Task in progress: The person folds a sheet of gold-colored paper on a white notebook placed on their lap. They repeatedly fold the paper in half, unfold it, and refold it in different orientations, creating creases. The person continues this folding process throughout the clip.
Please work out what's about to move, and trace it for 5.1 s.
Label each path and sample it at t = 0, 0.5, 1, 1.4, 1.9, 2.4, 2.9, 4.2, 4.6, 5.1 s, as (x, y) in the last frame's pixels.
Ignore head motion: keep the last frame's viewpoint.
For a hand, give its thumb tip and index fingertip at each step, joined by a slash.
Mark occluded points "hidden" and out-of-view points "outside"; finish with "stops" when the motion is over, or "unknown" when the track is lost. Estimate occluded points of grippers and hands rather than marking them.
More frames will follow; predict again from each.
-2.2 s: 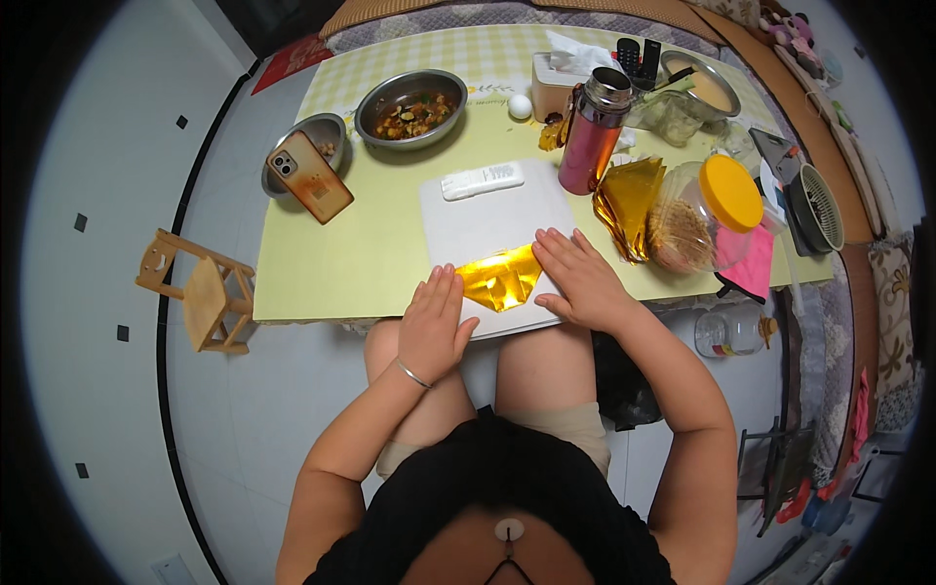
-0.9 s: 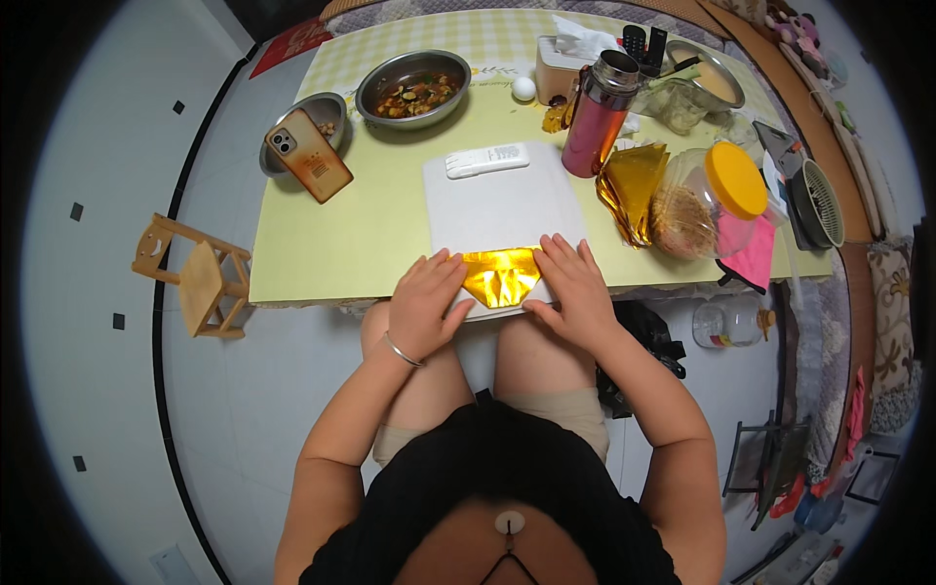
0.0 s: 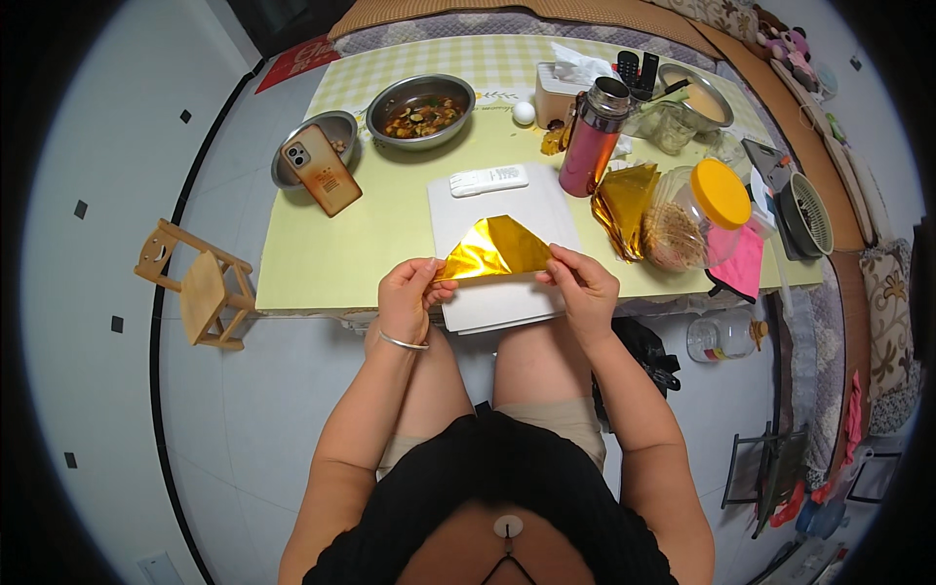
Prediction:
gold foil paper sheet: (494, 249) (493, 259) (523, 267) (606, 222) (623, 198) stops
gold foil paper sheet: (500, 284) (500, 284) (500, 284) (500, 284) (500, 284) (500, 284) (506, 245) (492, 232) stops
left hand: (434, 265)/(438, 262) (433, 275)/(434, 268) (464, 281)/(461, 282) (554, 245)/(554, 246) (591, 236)/(589, 238) (588, 243)/(574, 242) (478, 331)/(476, 309) (447, 252)/(417, 221) (446, 247)/(434, 211) (491, 312)/(493, 247)
right hand: (551, 264)/(549, 248) (550, 268)/(544, 258) (574, 271)/(573, 274) (662, 261)/(660, 241) (657, 300)/(650, 287) (605, 298)/(602, 288) (548, 313)/(546, 299) (545, 234)/(560, 245) (544, 237)/(559, 245) (496, 292)/(501, 239)

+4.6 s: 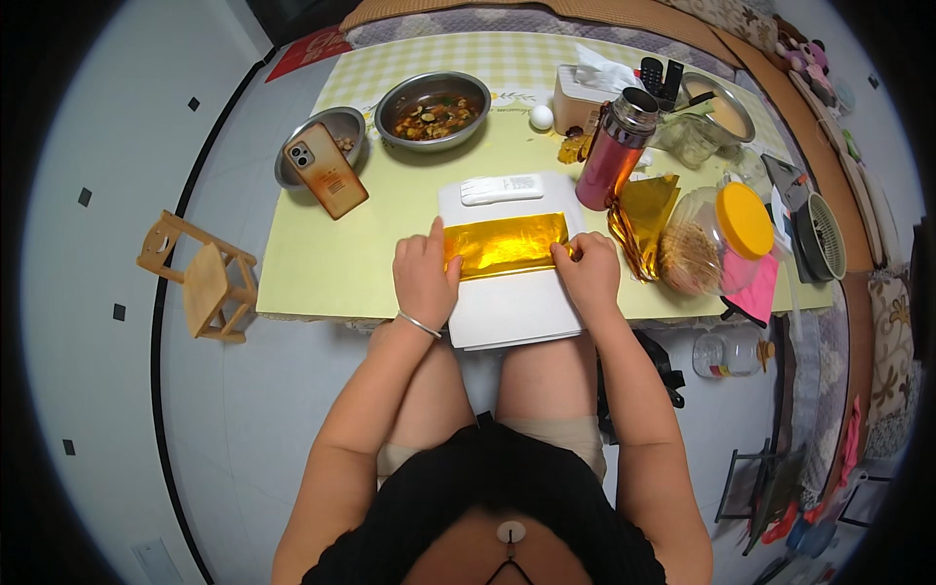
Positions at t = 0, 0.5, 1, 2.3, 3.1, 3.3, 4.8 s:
gold foil paper sheet: (506, 244) (506, 238) (502, 247) (507, 249) (510, 265) (511, 265) (503, 268)
left hand: (454, 257)/(443, 219) (499, 327)/(503, 259) (449, 243)/(433, 226) (445, 240)/(444, 231) (452, 272)/(439, 277) (454, 272)/(439, 280) (435, 309)/(455, 275)
right hand: (557, 250)/(572, 259) (505, 306)/(513, 250) (560, 242)/(561, 213) (559, 229)/(557, 222) (565, 251)/(572, 265) (567, 254)/(575, 267) (557, 275)/(552, 255)

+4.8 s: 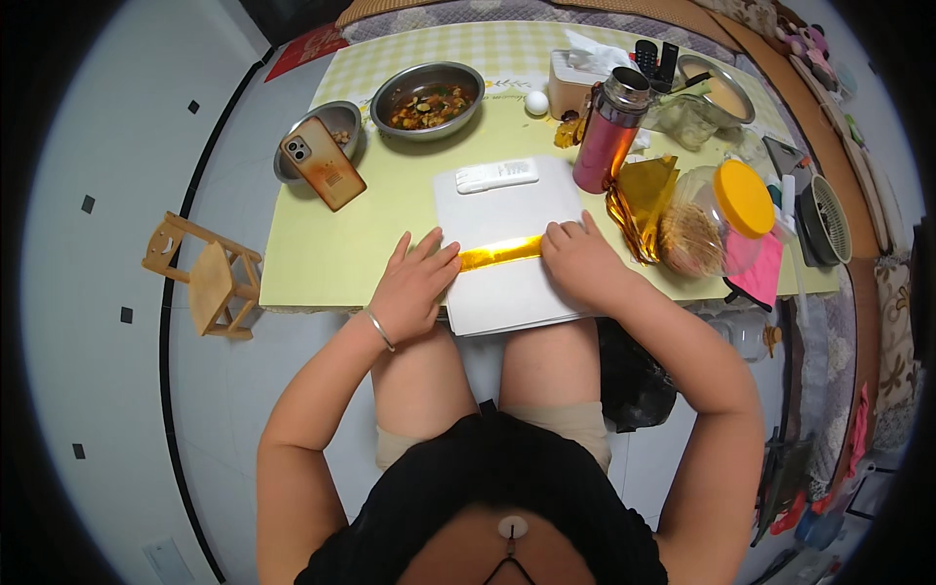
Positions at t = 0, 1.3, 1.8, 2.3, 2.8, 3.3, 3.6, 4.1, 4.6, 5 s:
gold foil paper sheet: (500, 253) (520, 257) (513, 258) (510, 247) (511, 248) (504, 244) (510, 251) (510, 250) (511, 253) (500, 246)
left hand: (434, 296)/(454, 262) (498, 345)/(501, 312) (474, 283)/(470, 277) (505, 290)/(496, 236) (532, 321)/(503, 249) (530, 325)/(517, 253) (498, 332)/(478, 258) (535, 324)/(536, 273) (514, 310)/(503, 273) (515, 267)/(503, 271)
right hand: (556, 259)/(551, 239) (546, 314)/(546, 305) (550, 261)/(552, 262) (532, 233)/(550, 233) (543, 224)/(558, 227) (504, 283)/(508, 228) (536, 302)/(549, 241) (557, 290)/(556, 264) (556, 288)/(556, 278) (539, 268)/(542, 240)

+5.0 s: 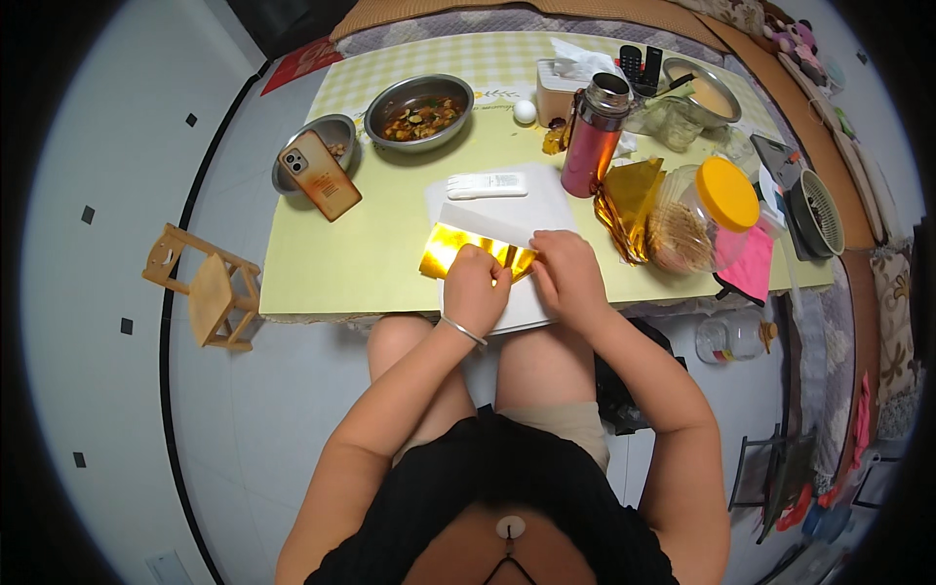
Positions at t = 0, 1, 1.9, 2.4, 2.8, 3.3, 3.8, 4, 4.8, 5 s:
gold foil paper sheet: (491, 252) (482, 264) (493, 277) (492, 277) (491, 278) (491, 277) (489, 278) (509, 277) stops
left hand: (507, 272)/(495, 276) (437, 285)/(449, 269) (468, 281)/(461, 247) (463, 284)/(464, 258) (459, 279)/(456, 259) (462, 279)/(459, 258) (491, 323)/(471, 284) (483, 279)/(474, 272) (494, 303)/(495, 266) (488, 321)/(475, 275)
right hand: (530, 273)/(532, 245) (506, 343)/(486, 286) (505, 292)/(513, 291) (495, 295)/(508, 294) (499, 291)/(509, 283) (501, 291)/(490, 268) (501, 291)/(493, 263) (536, 258)/(533, 239) (536, 284)/(521, 248) (545, 280)/(531, 238)

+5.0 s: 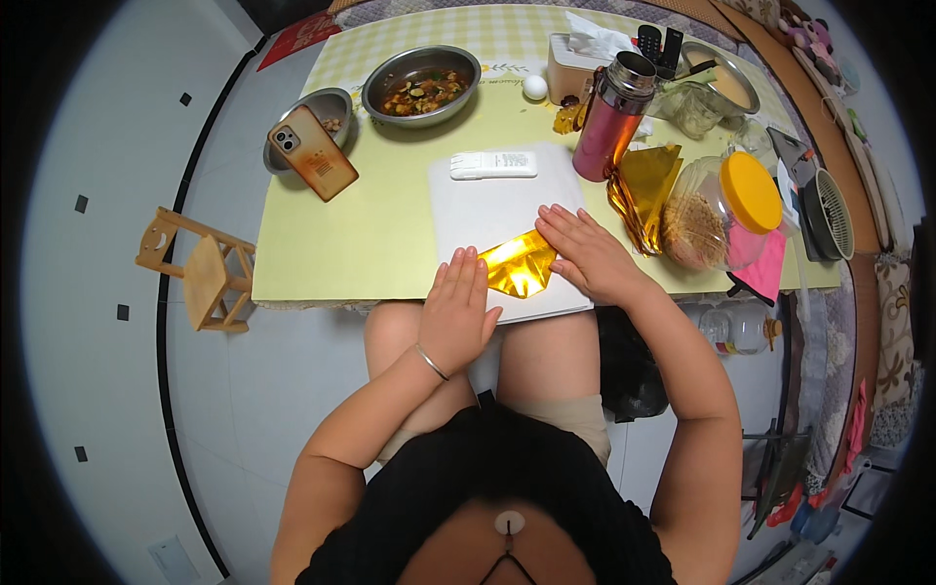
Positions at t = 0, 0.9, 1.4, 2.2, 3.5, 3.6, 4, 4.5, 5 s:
gold foil paper sheet: (518, 263) (516, 264) (514, 280) (506, 240) (589, 209) (614, 204) (648, 178) stops
left hand: (492, 309)/(480, 261) (522, 296)/(494, 261) (486, 311)/(478, 276) (444, 262)/(440, 258) (544, 247)/(538, 246) (575, 242)/(570, 240) (630, 203)/(629, 206) (512, 303)/(504, 282) (478, 314)/(477, 304)
right hand: (554, 267)/(540, 222) (537, 282)/(542, 221) (548, 304)/(546, 239) (568, 252)/(573, 243) (671, 258)/(659, 246) (670, 271)/(658, 263) (655, 287)/(645, 280) (574, 306)/(574, 288) (567, 300)/(567, 291)

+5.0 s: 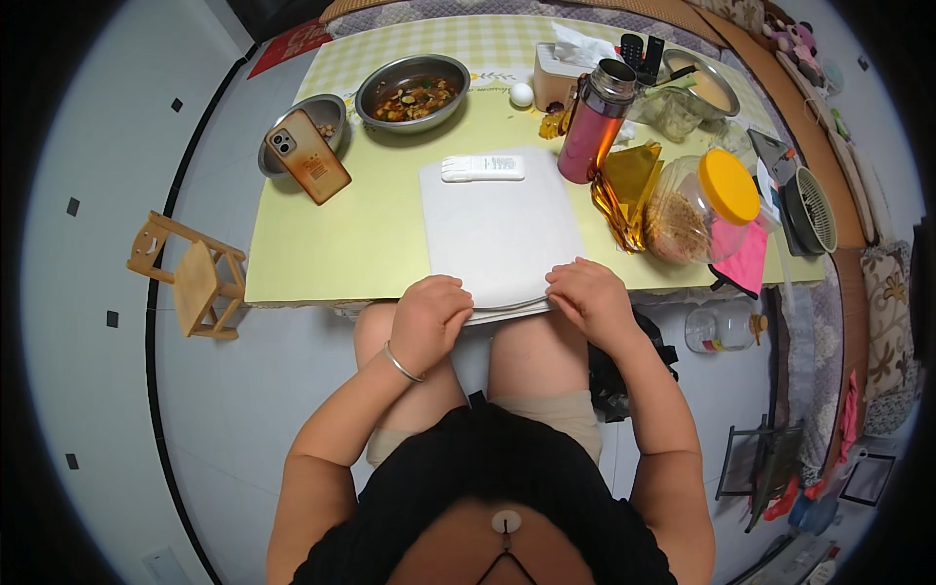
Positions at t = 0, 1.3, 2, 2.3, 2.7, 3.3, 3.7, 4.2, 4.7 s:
left hand: (468, 313)/(468, 302) (434, 244)/(420, 229) (448, 238)/(465, 208) (470, 309)/(469, 243) (433, 222)/(422, 201) (428, 228)/(430, 228) (432, 246)/(424, 254) (436, 255)/(424, 260) (460, 265)/(485, 245)
right hand: (554, 297)/(554, 289) (543, 225)/(562, 234) (542, 217)/(553, 188) (507, 296)/(510, 239) (552, 225)/(556, 197) (547, 204)/(546, 209) (549, 218)/(554, 228) (550, 231)/(559, 240) (544, 235)/(548, 219)

